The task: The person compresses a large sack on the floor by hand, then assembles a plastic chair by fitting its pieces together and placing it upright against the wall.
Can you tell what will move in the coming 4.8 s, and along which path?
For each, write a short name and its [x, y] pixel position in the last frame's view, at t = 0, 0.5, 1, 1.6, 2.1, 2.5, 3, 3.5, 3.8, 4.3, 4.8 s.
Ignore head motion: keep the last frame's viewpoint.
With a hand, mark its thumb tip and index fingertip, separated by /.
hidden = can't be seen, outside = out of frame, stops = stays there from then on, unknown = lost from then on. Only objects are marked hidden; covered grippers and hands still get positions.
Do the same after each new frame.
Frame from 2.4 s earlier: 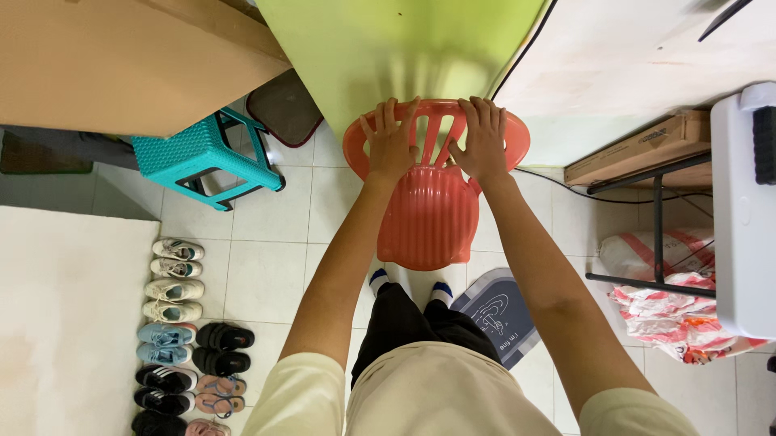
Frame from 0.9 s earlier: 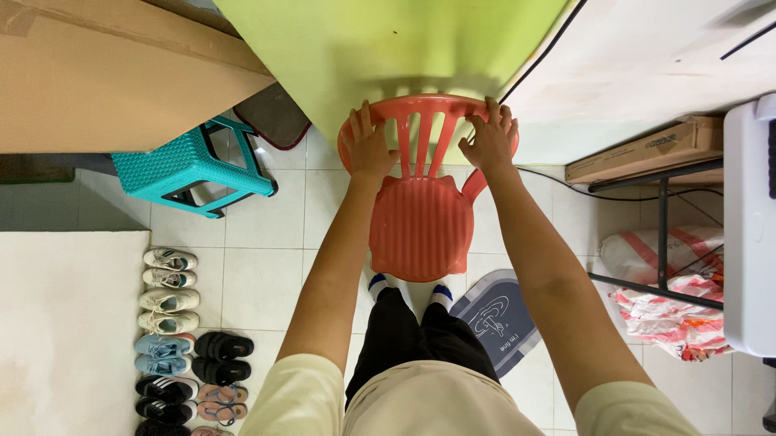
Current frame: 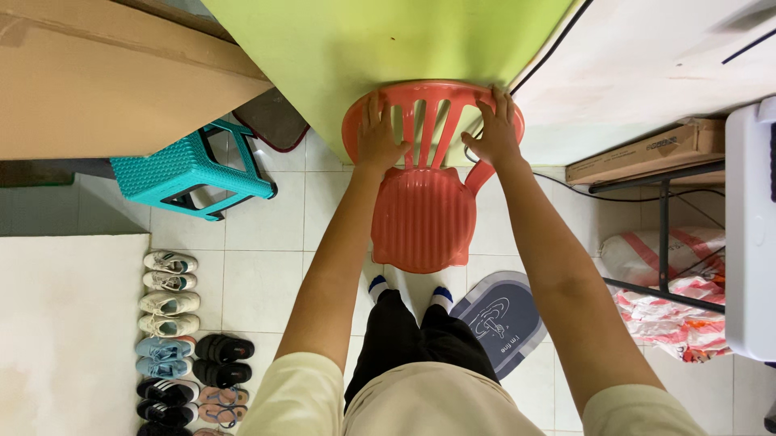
red plastic chair: [424, 182] [406, 189] stops
left hand: [407, 146]/[388, 100] [419, 158]/[392, 127] [415, 200]/[399, 175] [386, 272]/[370, 247] [340, 335]/[325, 310] [326, 403]/[312, 376] outside outside outside outside outside
right hand: [463, 138]/[478, 102] [439, 162]/[451, 126] [434, 213]/[438, 180] [415, 264]/[415, 237] [378, 311]/[374, 285] [361, 366]/[351, 345] outside/[321, 413] outside outside outside outside

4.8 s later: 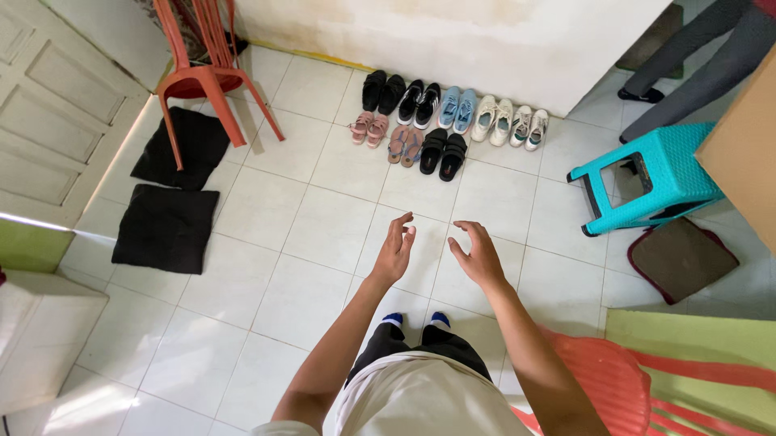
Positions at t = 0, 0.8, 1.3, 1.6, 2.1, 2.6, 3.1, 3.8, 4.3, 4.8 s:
left hand: [413, 227]/[411, 214] [407, 247]/[400, 234] [389, 263]/[379, 250] [359, 272]/[351, 258] [307, 288]/[302, 275] [270, 289]/[265, 274] [246, 285]/[243, 272] [233, 239]/[230, 231] [236, 204]/[232, 200] [222, 188]/[220, 184]
right hand: [449, 241]/[455, 225] [447, 248]/[445, 233] [428, 255]/[423, 240] [401, 262]/[397, 247] [355, 270]/[352, 255] [319, 269]/[316, 254] [293, 265]/[289, 249] [277, 219]/[273, 206] [282, 186]/[277, 175] [272, 171]/[268, 161]

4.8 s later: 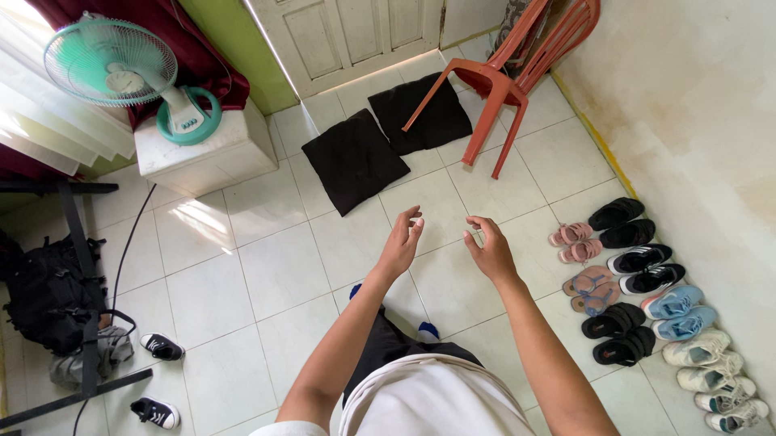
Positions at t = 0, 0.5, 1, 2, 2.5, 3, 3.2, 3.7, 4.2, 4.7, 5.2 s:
red plastic chair: [497, 82] [497, 82] [497, 82] [497, 82] [497, 82] [497, 82] [497, 82] [497, 82] [497, 82] [482, 6] [490, 28]
left hand: [422, 220]/[419, 207] [392, 172]/[394, 163] [368, 137]/[374, 132] [348, 92]/[355, 91] [370, 54]/[376, 55] [394, 23]/[400, 26] [400, 16]/[404, 18] outside outside outside/[404, 4] [417, 16]/[419, 23]
right hand: [464, 233]/[468, 220] [438, 191]/[444, 180] [413, 161]/[421, 150] [398, 119]/[404, 110] [413, 83]/[419, 75] [433, 49]/[440, 45] [438, 39]/[444, 34] [443, 19]/[450, 14] [432, 7]/[442, 4] [440, 16]/[448, 16] [458, 37]/[465, 38]

